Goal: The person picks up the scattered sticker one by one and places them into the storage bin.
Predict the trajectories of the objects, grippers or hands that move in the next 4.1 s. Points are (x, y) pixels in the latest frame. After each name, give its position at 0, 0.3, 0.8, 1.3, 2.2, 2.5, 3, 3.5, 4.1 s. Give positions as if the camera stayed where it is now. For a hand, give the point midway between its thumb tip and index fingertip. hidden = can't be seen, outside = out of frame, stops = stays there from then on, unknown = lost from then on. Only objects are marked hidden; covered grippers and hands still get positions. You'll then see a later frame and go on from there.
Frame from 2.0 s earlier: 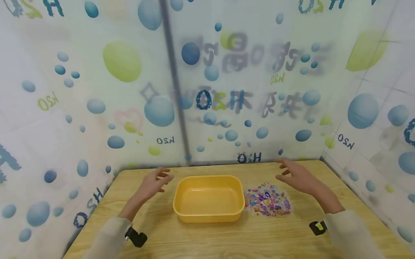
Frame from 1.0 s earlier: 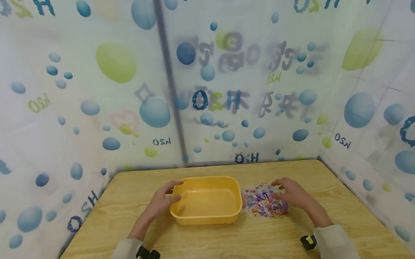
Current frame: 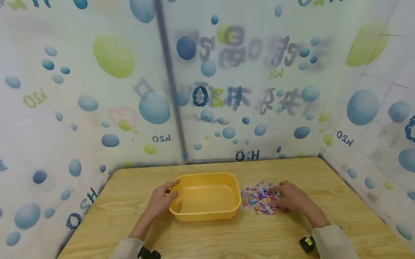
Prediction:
clear sticker sheet with purple pony: (263, 195) (263, 195) (263, 195) (264, 196) (266, 192) (268, 188) (266, 183) (265, 182) (263, 180)
right hand: (267, 198) (268, 198) (268, 198) (274, 198) (274, 195) (276, 189) (274, 184) (274, 184) (272, 181)

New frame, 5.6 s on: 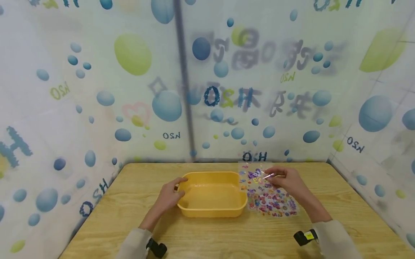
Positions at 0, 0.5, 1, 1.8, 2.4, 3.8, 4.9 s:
clear sticker sheet with purple pony: (255, 176) (239, 178) (231, 180) (218, 184) (215, 191) (213, 197) (214, 198)
right hand: (263, 176) (246, 176) (236, 175) (220, 177) (215, 182) (220, 192) (218, 185)

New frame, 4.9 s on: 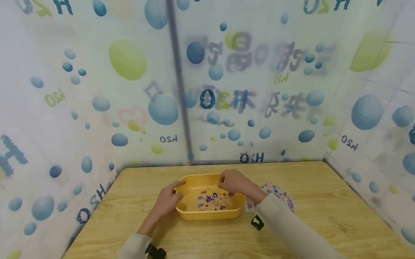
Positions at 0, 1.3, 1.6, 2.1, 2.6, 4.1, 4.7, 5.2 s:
right hand: (216, 187) (259, 183) (267, 186) (273, 191) (272, 197) stops

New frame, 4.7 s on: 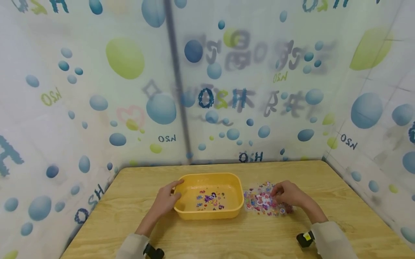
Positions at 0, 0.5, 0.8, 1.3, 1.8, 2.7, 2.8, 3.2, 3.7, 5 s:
clear sheet of small colorful stickers: (264, 199) (264, 198) (264, 197) (266, 195) (269, 192) (268, 185) (269, 184) (266, 180) (257, 177) (223, 180)
right hand: (270, 199) (271, 198) (272, 196) (272, 192) (272, 185) (272, 178) (272, 177) (269, 174) (260, 169) (223, 173)

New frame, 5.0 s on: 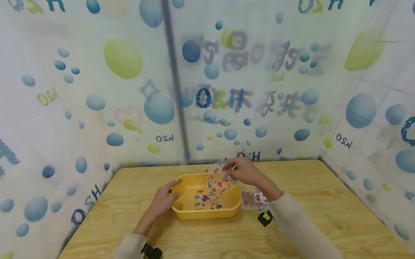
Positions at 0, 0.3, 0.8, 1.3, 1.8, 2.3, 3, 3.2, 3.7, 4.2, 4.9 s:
clear sheet of small colorful stickers: (220, 179) (215, 183) (209, 189) (209, 194) (208, 195) stops
right hand: (221, 172) (214, 175) (206, 179) (204, 181) (209, 186) (213, 187) (212, 191) (213, 195) stops

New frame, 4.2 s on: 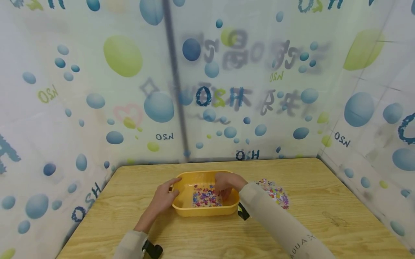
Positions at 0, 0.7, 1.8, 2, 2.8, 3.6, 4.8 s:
right hand: (212, 193) (212, 193) (234, 178) (243, 180) (262, 180) (275, 189) (275, 194)

